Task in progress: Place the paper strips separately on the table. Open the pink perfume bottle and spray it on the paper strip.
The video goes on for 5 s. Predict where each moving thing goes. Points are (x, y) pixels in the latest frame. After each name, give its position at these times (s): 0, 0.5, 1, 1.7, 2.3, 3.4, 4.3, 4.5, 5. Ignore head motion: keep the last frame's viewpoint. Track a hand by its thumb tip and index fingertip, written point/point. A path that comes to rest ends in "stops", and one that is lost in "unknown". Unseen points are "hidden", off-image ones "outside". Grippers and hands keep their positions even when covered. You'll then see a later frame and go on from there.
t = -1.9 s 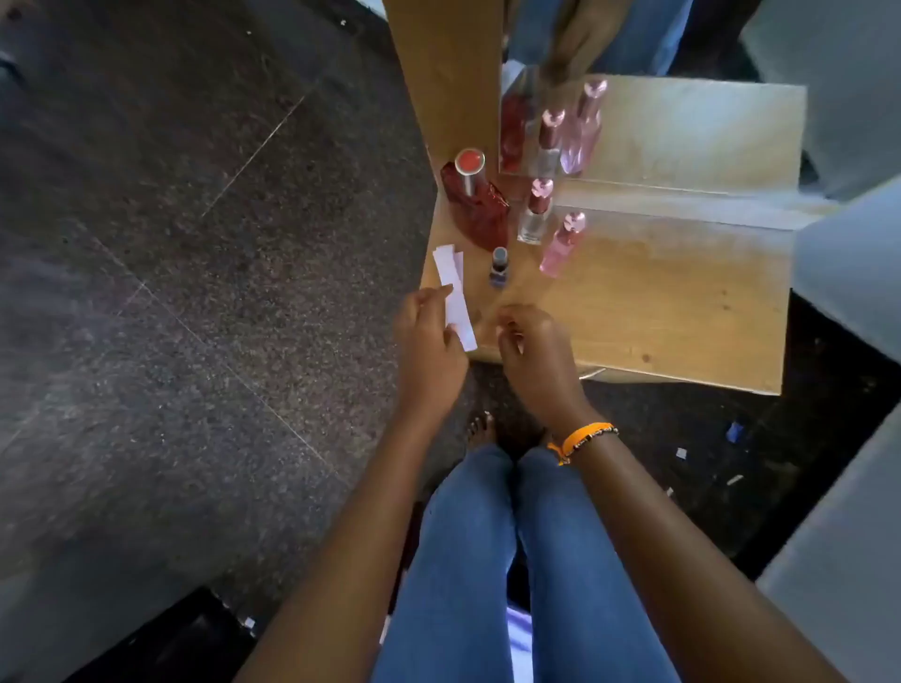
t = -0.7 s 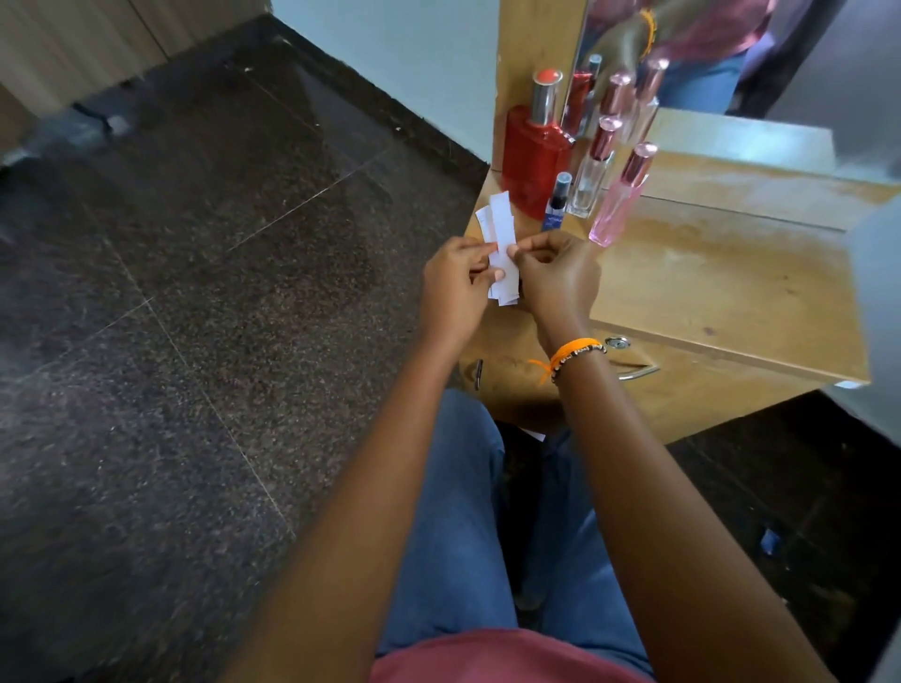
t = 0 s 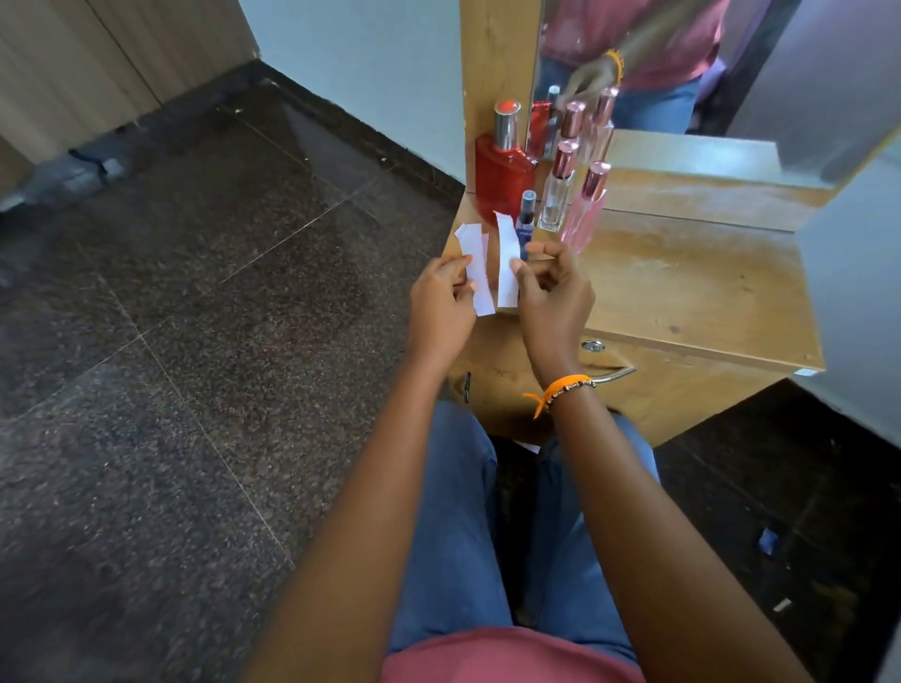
white paper strip: (507, 260) (642, 287) (637, 281) (637, 281) (637, 281) (628, 278) (654, 293) stops
pink perfume bottle: (583, 217) (583, 217) (582, 220) (591, 270) (614, 288) (695, 300) (713, 313) (723, 319) (718, 318)
metallic pink bottle cap: (595, 179) (595, 179) (596, 179) (602, 238) (712, 225) (697, 248) stops
left hand: (466, 283)/(467, 256) (543, 289)/(553, 263) (553, 279)/(578, 255) (607, 255)/(613, 240) (636, 259)/(634, 239) (613, 269)/(613, 240) (626, 270)/(639, 256) (626, 265)/(636, 251) (635, 266)/(645, 252)
right hand: (519, 264)/(523, 251) (623, 288)/(620, 283) (572, 249)/(606, 191) (647, 254)/(649, 223) (709, 235)/(709, 219) (691, 291)/(713, 231) (723, 275)/(707, 242) (710, 281)/(707, 258) (740, 282)/(703, 257)

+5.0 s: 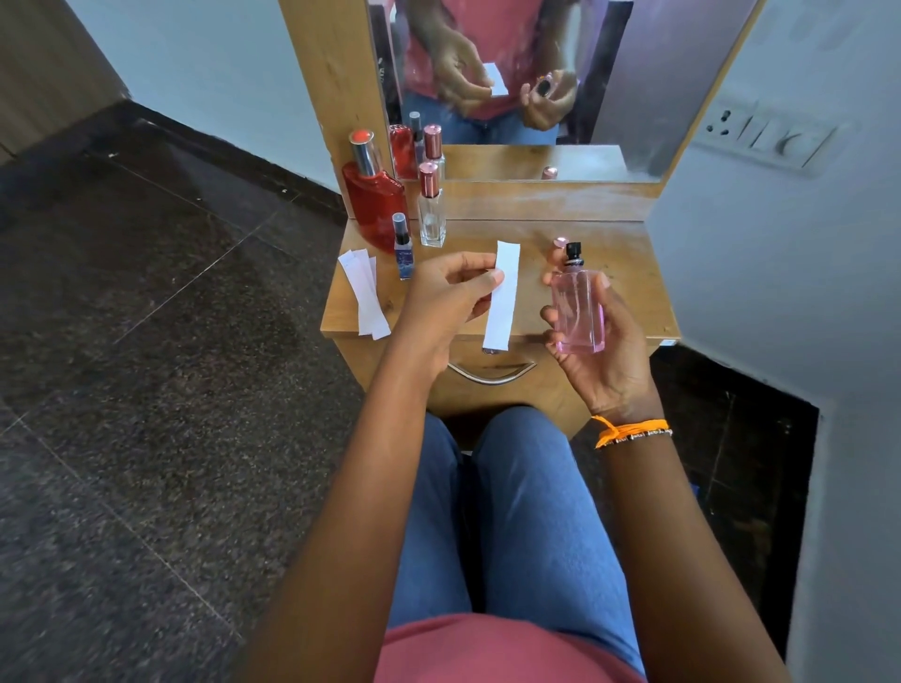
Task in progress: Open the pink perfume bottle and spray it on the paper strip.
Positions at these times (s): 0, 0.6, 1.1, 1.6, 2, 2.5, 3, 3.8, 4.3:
white paper strip: (501, 296) (513, 310) (510, 315) (509, 317) (506, 293) stops
pink perfume bottle: (579, 308) (555, 298) (550, 305) (566, 290) (560, 295) (581, 290) (546, 283) (533, 268) (538, 264)
metallic pink bottle cap: (559, 246) (559, 246) (559, 246) (559, 246) (559, 246) (559, 246) (559, 229) (559, 193) (552, 208)
left hand: (501, 272)/(505, 258) (512, 294)/(516, 267) (508, 299)/(512, 270) (508, 292)/(509, 269) (502, 270)/(488, 243) (507, 265)/(510, 239) (543, 288)/(540, 268) (526, 275)/(527, 248) (528, 272)/(528, 243)
right hand: (590, 273)/(556, 256) (548, 323)/(534, 254) (543, 325)/(536, 261) (557, 312)/(554, 243) (553, 320)/(546, 251) (586, 262)/(584, 229) (589, 244)/(579, 212) (556, 202)/(549, 166) (544, 192)/(543, 171)

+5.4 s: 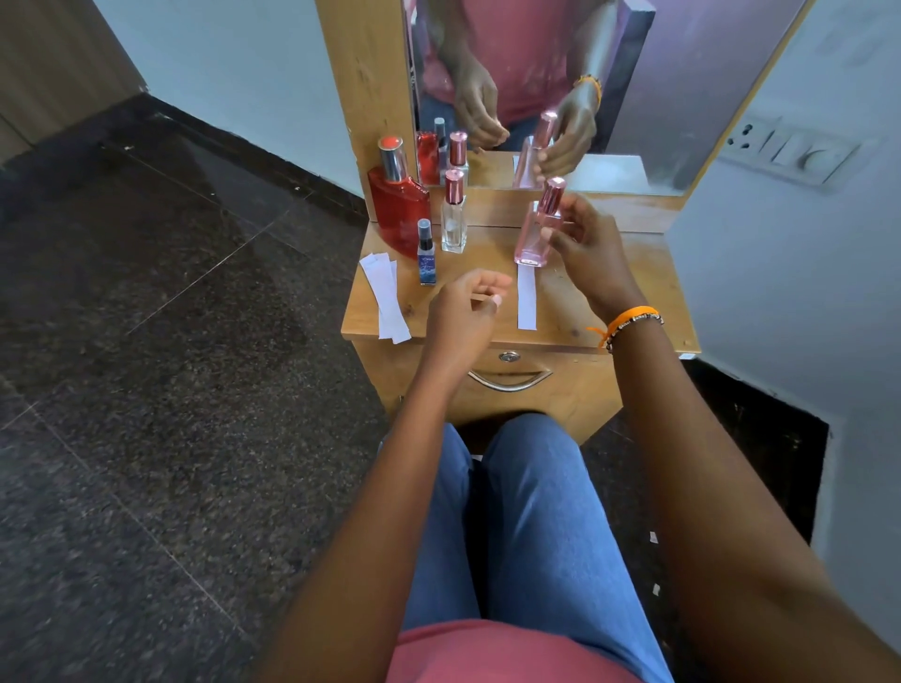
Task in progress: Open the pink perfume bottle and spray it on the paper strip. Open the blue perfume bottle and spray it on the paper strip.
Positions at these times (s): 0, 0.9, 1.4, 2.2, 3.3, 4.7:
white paper strip: hidden hidden hidden (434, 304) (479, 288) (409, 284)
small blue perfume bottle: (427, 260) (427, 260) (427, 260) (427, 260) (432, 261) (369, 282)
small clear plastic cap: (424, 230) (424, 230) (424, 230) (424, 230) (428, 236) (354, 259)
left hand: (492, 296)/(513, 279) (382, 322)/(375, 297) (383, 321)/(382, 293) (399, 311)/(387, 283) (445, 266)/(433, 267) (381, 286)/(380, 280)
right hand: (549, 239)/(536, 206) (434, 313)/(423, 307) (392, 307)/(402, 300) (442, 317)/(447, 312) (483, 306)/(482, 297) (407, 300)/(414, 294)

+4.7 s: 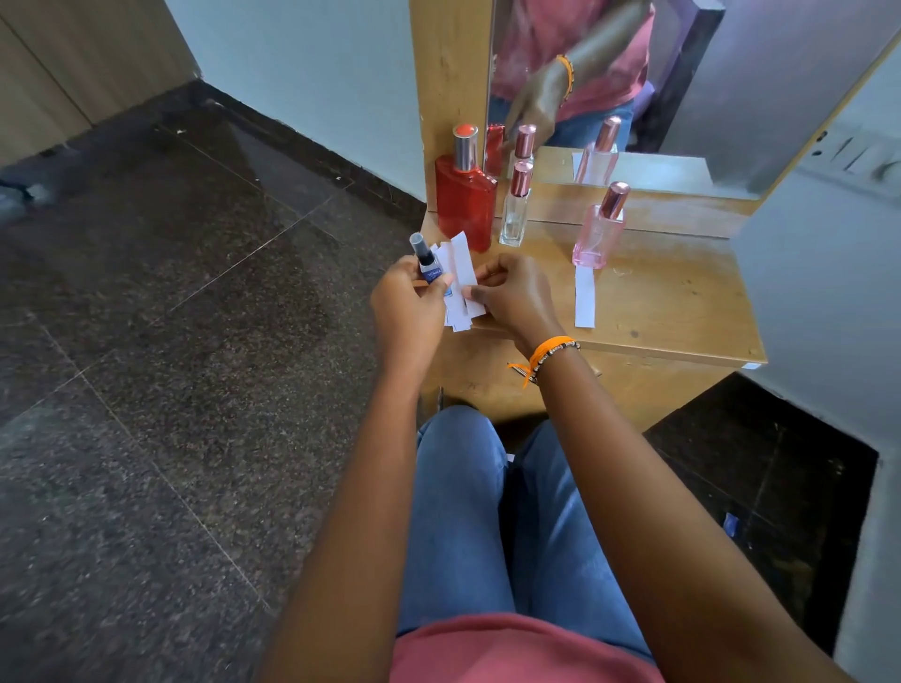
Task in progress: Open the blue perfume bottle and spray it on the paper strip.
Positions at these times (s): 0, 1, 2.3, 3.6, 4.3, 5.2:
white paper strip: (466, 275) (549, 283) (541, 296) (548, 274) (548, 274) (544, 304)
small blue perfume bottle: (431, 269) (504, 274) (509, 270) (561, 321) (554, 294) (615, 288)
small clear plastic cap: (420, 245) (500, 245) (507, 241) (581, 265) hidden (574, 293)
left hand: (442, 274)/(441, 268) (512, 283)/(507, 280) (516, 281)/(512, 279) (562, 285)/(584, 306) (552, 277)/(563, 260) (538, 287)/(533, 266)
right hand: (463, 290)/(471, 285) (547, 312)/(550, 297) (557, 281)/(554, 286) (583, 258)/(577, 238) (587, 279)/(582, 252) (592, 295)/(591, 249)

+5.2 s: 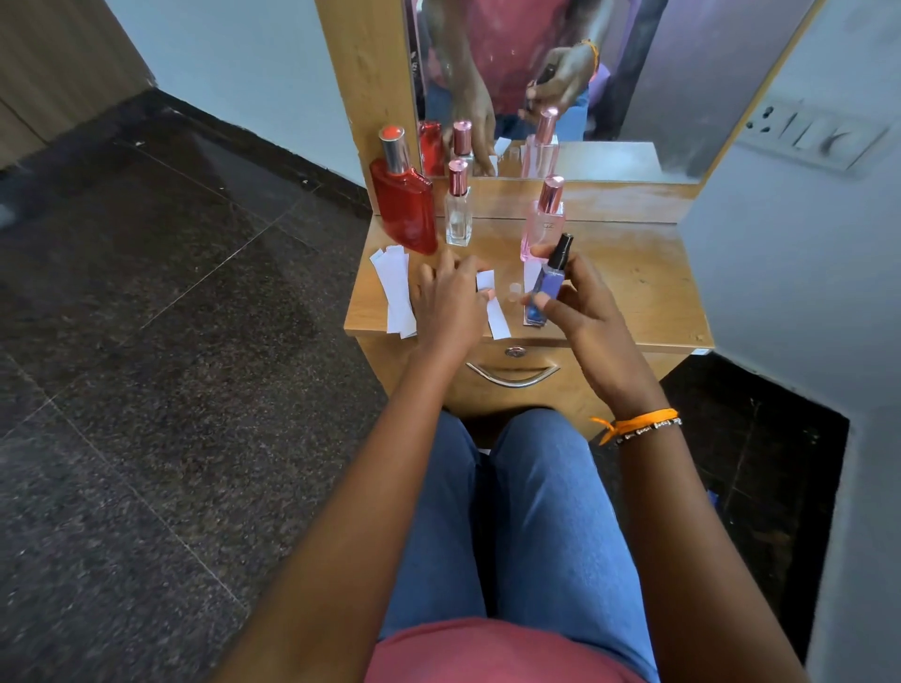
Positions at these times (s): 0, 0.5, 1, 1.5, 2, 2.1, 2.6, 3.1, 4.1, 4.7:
white paper strip: (493, 304) (476, 303) (487, 313) (506, 329) (515, 339) (516, 338) (521, 338) (528, 341) (575, 288) (575, 288)
small blue perfume bottle: (548, 289) (558, 295) (579, 305) (551, 306) (543, 299) (547, 307) (560, 307) (560, 310) (609, 265) (562, 310)
small clear plastic cap: (515, 293) (515, 293) (515, 293) hidden hidden hidden hidden hidden (516, 293) (539, 272)
left hand: (487, 287)/(482, 266) (475, 286)/(470, 265) (490, 284)/(505, 274) (516, 302)/(505, 255) (528, 308)/(518, 264) (528, 308)/(519, 263) (531, 310)/(519, 264) (541, 312)/(526, 266) (518, 291)/(511, 273) (539, 259)/(547, 261)
right hand: (533, 294)/(528, 248) (556, 278)/(534, 232) (573, 274)/(545, 241) (549, 288)/(526, 262) (553, 298)/(528, 284) (554, 299)/(530, 281) (553, 292)/(541, 272) (560, 290)/(546, 280) (587, 271)/(608, 240) (542, 309)/(554, 263)

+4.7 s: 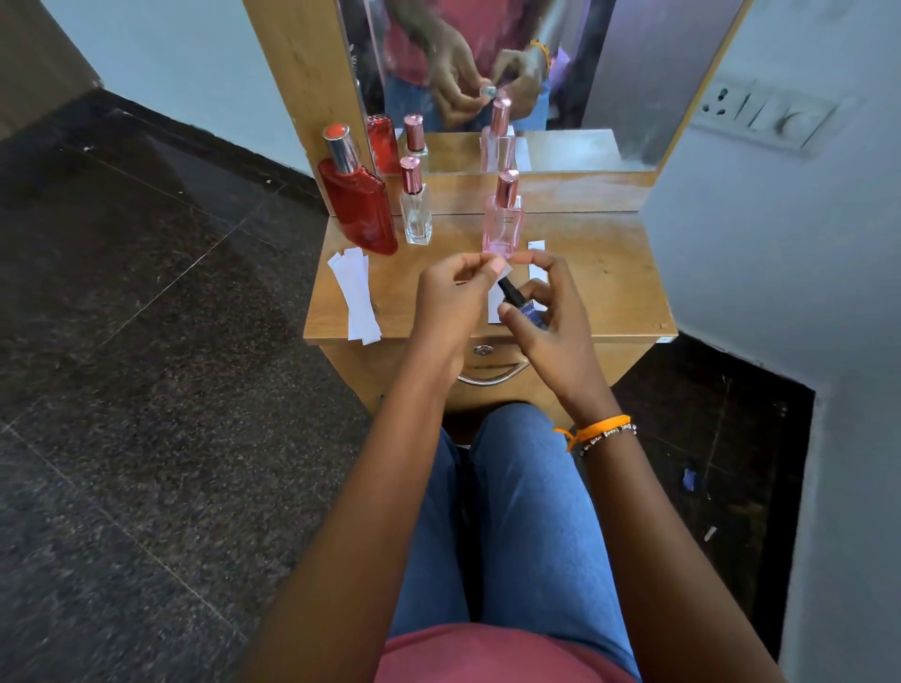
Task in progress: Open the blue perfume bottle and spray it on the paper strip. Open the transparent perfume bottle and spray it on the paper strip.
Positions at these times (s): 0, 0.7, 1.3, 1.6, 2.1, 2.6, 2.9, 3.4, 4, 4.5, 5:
white paper strip: hidden hidden hidden hidden hidden hidden hidden (362, 294) (445, 291) (444, 285) (446, 295)
small blue perfume bottle: (524, 307) (563, 311) (549, 227) (545, 229) stops
small clear plastic cap: (498, 269) (559, 272) (565, 192) (553, 198) stops
left hand: (498, 256)/(506, 257) (492, 295)/(516, 285) (509, 324)/(538, 299) (507, 326)/(535, 300) (407, 300)/(417, 254) (352, 327)/(352, 289) (357, 328)/(353, 290) (359, 323)/(350, 290) (360, 308)/(348, 282) (400, 299)/(407, 274) (406, 297)/(415, 276)
right hand: (504, 307)/(513, 259) (564, 301)/(546, 259) (545, 234)/(547, 197) (540, 237)/(542, 202) (459, 284)/(459, 277) (367, 292)/(375, 288) (362, 295)/(372, 293) (365, 294)/(369, 293) (455, 294)/(462, 281) (458, 284)/(449, 281) (440, 289)/(453, 281)

